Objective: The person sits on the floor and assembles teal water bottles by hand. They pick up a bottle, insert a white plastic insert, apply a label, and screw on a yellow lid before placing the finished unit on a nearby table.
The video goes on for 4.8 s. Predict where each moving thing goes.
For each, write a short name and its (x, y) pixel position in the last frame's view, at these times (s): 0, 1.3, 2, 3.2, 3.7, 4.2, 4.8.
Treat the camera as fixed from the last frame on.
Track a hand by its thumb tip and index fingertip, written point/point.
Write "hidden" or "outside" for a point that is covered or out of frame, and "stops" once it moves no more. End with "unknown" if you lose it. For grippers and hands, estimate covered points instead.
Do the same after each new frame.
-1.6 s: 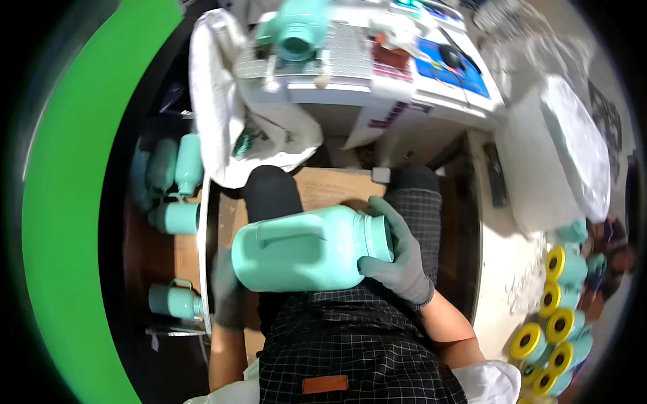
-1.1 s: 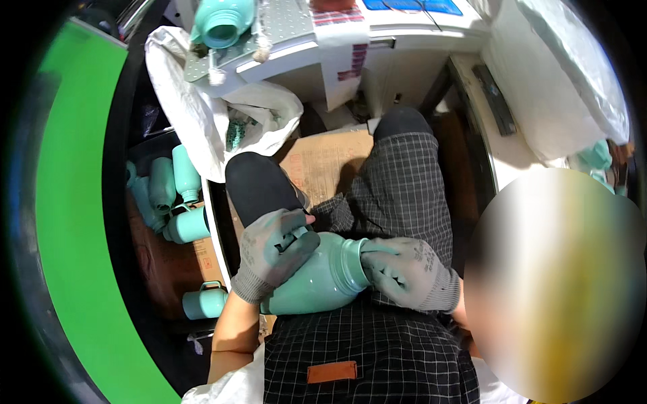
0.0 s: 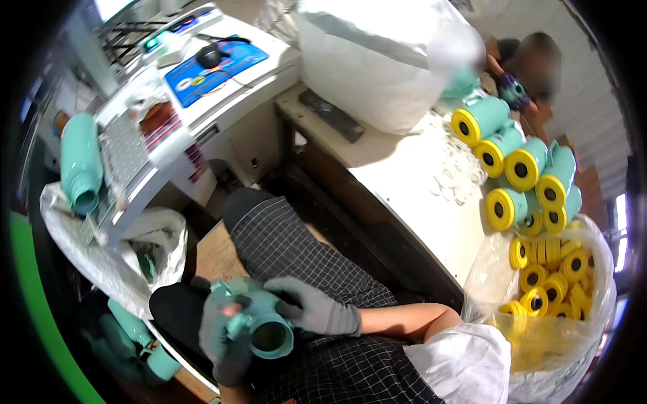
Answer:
teal bottle with handle: (258, 318) (184, 287) (175, 272) (313, 172) (297, 194) (278, 204) (265, 210)
red and white barcode label: hidden hidden hidden hidden hidden (179, 206) (227, 210)
strip of barcode labels: (184, 157) (184, 157) (184, 157) (162, 150) (166, 154) (165, 163) (156, 141)
left hand: (245, 325)/(229, 306) (221, 304)/(204, 282) (193, 279)/(190, 265) (175, 169)/(167, 172) (183, 185)/(155, 176) (183, 214)/(175, 209) (220, 212)/(224, 215)
right hand: (276, 304)/(263, 280) (215, 311)/(197, 284) (220, 312)/(212, 293) (377, 221)/(370, 201) (342, 250)/(365, 202) (318, 270)/(345, 213) (312, 272)/(323, 238)

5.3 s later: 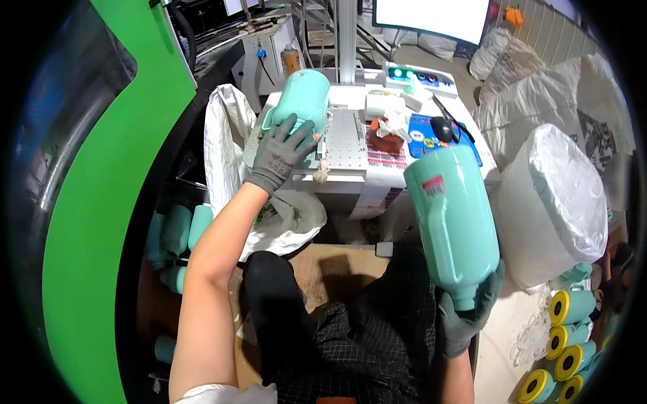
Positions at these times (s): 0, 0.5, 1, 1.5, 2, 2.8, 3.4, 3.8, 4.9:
teal bottle with handle: (453, 222) (322, 108) (307, 107) (317, 105) (312, 102) stops
teal bottle with handle: (300, 104) (304, 326) (311, 326) (331, 324) (327, 318) (303, 285) (365, 295) (370, 298) (412, 303)
yellow lid: hidden hidden hidden hidden outside outside (447, 295) (446, 302) (476, 330)
left hand: (295, 152)/(312, 131) (315, 330)/(295, 288) (325, 329)/(311, 288) (330, 329)/(322, 288) (294, 283)/(297, 252) (254, 233)/(267, 230) (300, 270)/(312, 273) (292, 266)/(303, 270) (322, 250)/(335, 246)
right hand: (444, 298)/(493, 274) (326, 154)/(314, 123) (297, 146)/(290, 119) (302, 147)/(292, 123) (465, 323)/(490, 313) outside (405, 332)/(433, 300) (413, 338)/(435, 306) (479, 347)/(481, 305)

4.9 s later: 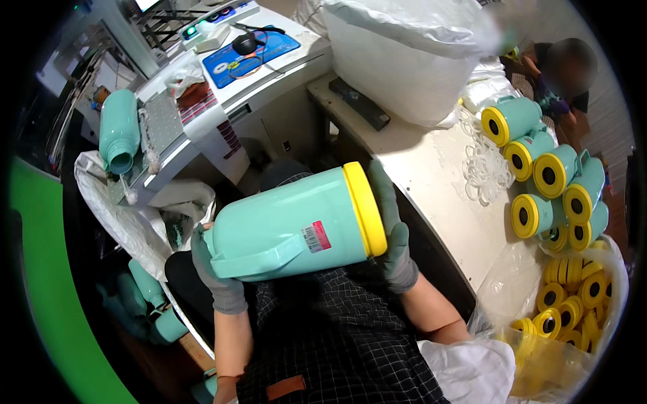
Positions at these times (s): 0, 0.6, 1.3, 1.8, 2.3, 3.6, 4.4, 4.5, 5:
teal bottle with handle: (283, 227) (315, 225) hidden hidden hidden hidden hidden hidden hidden
teal bottle with handle: (131, 295) (131, 295) (131, 295) (133, 299) (111, 297) (193, 307) (205, 303) (198, 303) (190, 301)
yellow lid: (365, 209) (404, 216) (471, 101) stops
left hand: (204, 239)/(210, 226) (218, 221)/(230, 208) (192, 254)/(169, 245) (146, 305)/(153, 318) (137, 324)/(133, 328) (263, 318)/(214, 267) (267, 311)/(225, 264) (261, 313)/(219, 268) (252, 316)/(205, 268)
right hand: (399, 218)/(375, 170) (443, 212)/(416, 172) (513, 105)/(503, 92) (266, 209)/(260, 207) (239, 243)/(231, 236) (248, 292)/(238, 279) (256, 297)/(258, 286) (244, 296)/(249, 285) (232, 294)/(239, 290)

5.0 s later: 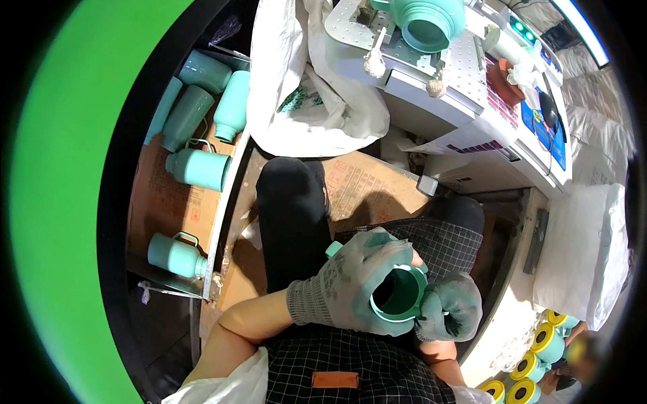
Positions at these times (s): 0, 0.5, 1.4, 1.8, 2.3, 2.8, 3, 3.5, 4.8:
teal bottle with handle: (389, 285) (385, 287) (469, 339) (470, 331) (504, 345) (470, 324) (468, 319) (472, 328) (510, 295)
strip of barcode labels: (485, 133) (485, 133) (485, 133) (485, 133) (485, 133) (485, 133) (485, 133) (485, 133) (465, 114)
white plastic ring: hidden hidden hidden (507, 353) (468, 287) (424, 294) (420, 297) hidden hidden
left hand: (397, 327)/(415, 254) (391, 330)/(405, 275) (408, 317)/(452, 293) (413, 305)/(457, 279) (425, 319)/(484, 288) (406, 323)/(417, 297) (404, 322)/(420, 296) (418, 298)/(437, 287) (456, 144)/(445, 132)
right hand: (410, 300)/(419, 303) (551, 259)/(554, 247) (499, 338)/(502, 338) (514, 350)/(510, 354) (453, 312)/(463, 304) (402, 332)/(425, 308) (393, 324)/(420, 305) (396, 314)/(417, 303) (483, 349)/(497, 329)

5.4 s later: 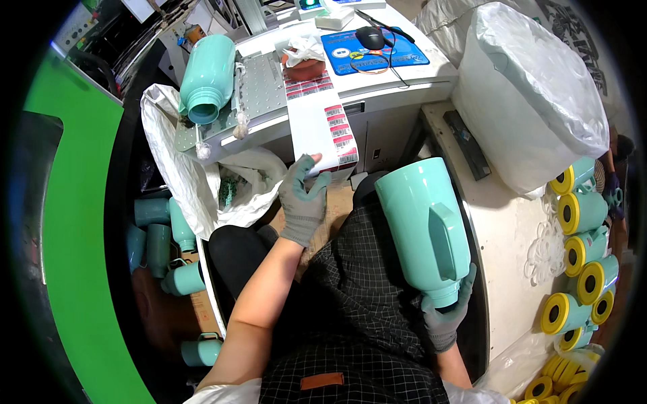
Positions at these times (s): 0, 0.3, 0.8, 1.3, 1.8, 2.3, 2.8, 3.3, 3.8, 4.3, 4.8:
teal bottle with handle: (207, 77) (207, 77) (207, 77) (207, 77) (175, 141) (245, 294) (295, 300) (332, 289) (343, 307) (330, 265) (323, 281)
teal bottle with handle: (425, 230) (418, 236) (406, 240) (420, 229) (328, 95) (201, 78) (207, 85) stops
yellow lid: hidden hidden hidden hidden hidden hidden hidden hidden (520, 369) (450, 253) (390, 270)
red and white barcode label: hidden hidden (373, 219) (408, 195) (294, 58) hidden hidden hidden hidden hidden hidden
left hand: (328, 177)/(314, 154) (326, 191)/(320, 182) (361, 218)/(369, 223) (292, 195)/(259, 172) (196, 191)/(158, 160) (284, 293)/(244, 246) (267, 296)/(258, 244) (291, 251)/(291, 209) (295, 265)/(302, 216) (244, 245)/(257, 235) (283, 261)/(288, 247)
right hand: (423, 297)/(471, 264) (409, 303)/(461, 269) (400, 305)/(441, 285) (423, 300)/(472, 257) (367, 167)/(401, 107) (219, 113)/(206, 110) (265, 195)/(257, 160) (543, 366)/(553, 376) (532, 367)/(533, 368) (439, 240)/(447, 215) (395, 298)/(401, 257)

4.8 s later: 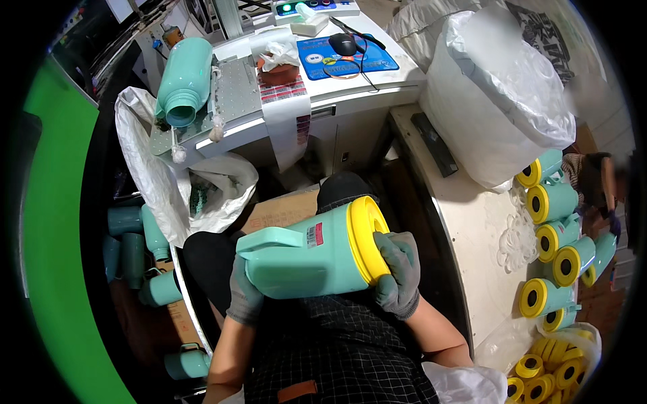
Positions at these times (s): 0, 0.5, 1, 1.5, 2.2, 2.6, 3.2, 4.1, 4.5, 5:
teal bottle with handle: (303, 258) (336, 249) (574, 186) hidden hidden hidden (568, 168) stops
teal bottle with handle: (176, 360) (176, 360) (176, 360) (176, 360) (184, 366) (183, 303) (279, 277) (237, 275) (329, 274) (335, 274)
yellow lid: (369, 240) (408, 224) (546, 205) hidden hidden hidden (561, 177) stops
red and white barcode label: (315, 234) (365, 236) hidden hidden hidden hidden hidden hidden hidden hidden
white plastic ring: hidden hidden hidden hidden hidden hidden hidden hidden (508, 250) (442, 217)
left hand: (257, 256)/(261, 242) (238, 257)/(237, 237) (308, 258)/(297, 220) (206, 285)/(192, 287) (195, 355)/(206, 384) (218, 312)/(218, 290) (355, 302)/(358, 254) (285, 312)/(247, 274) (293, 279)/(270, 236) (290, 277)/(250, 222)
right hand: (374, 278)/(376, 238) (423, 248)/(411, 218) (563, 211)/(562, 197) (487, 205)/(492, 192) (349, 217)/(343, 203) (255, 267)/(250, 244) (359, 300)/(358, 292) (284, 238)/(282, 216) (499, 249)/(504, 248) (453, 220)/(456, 219)

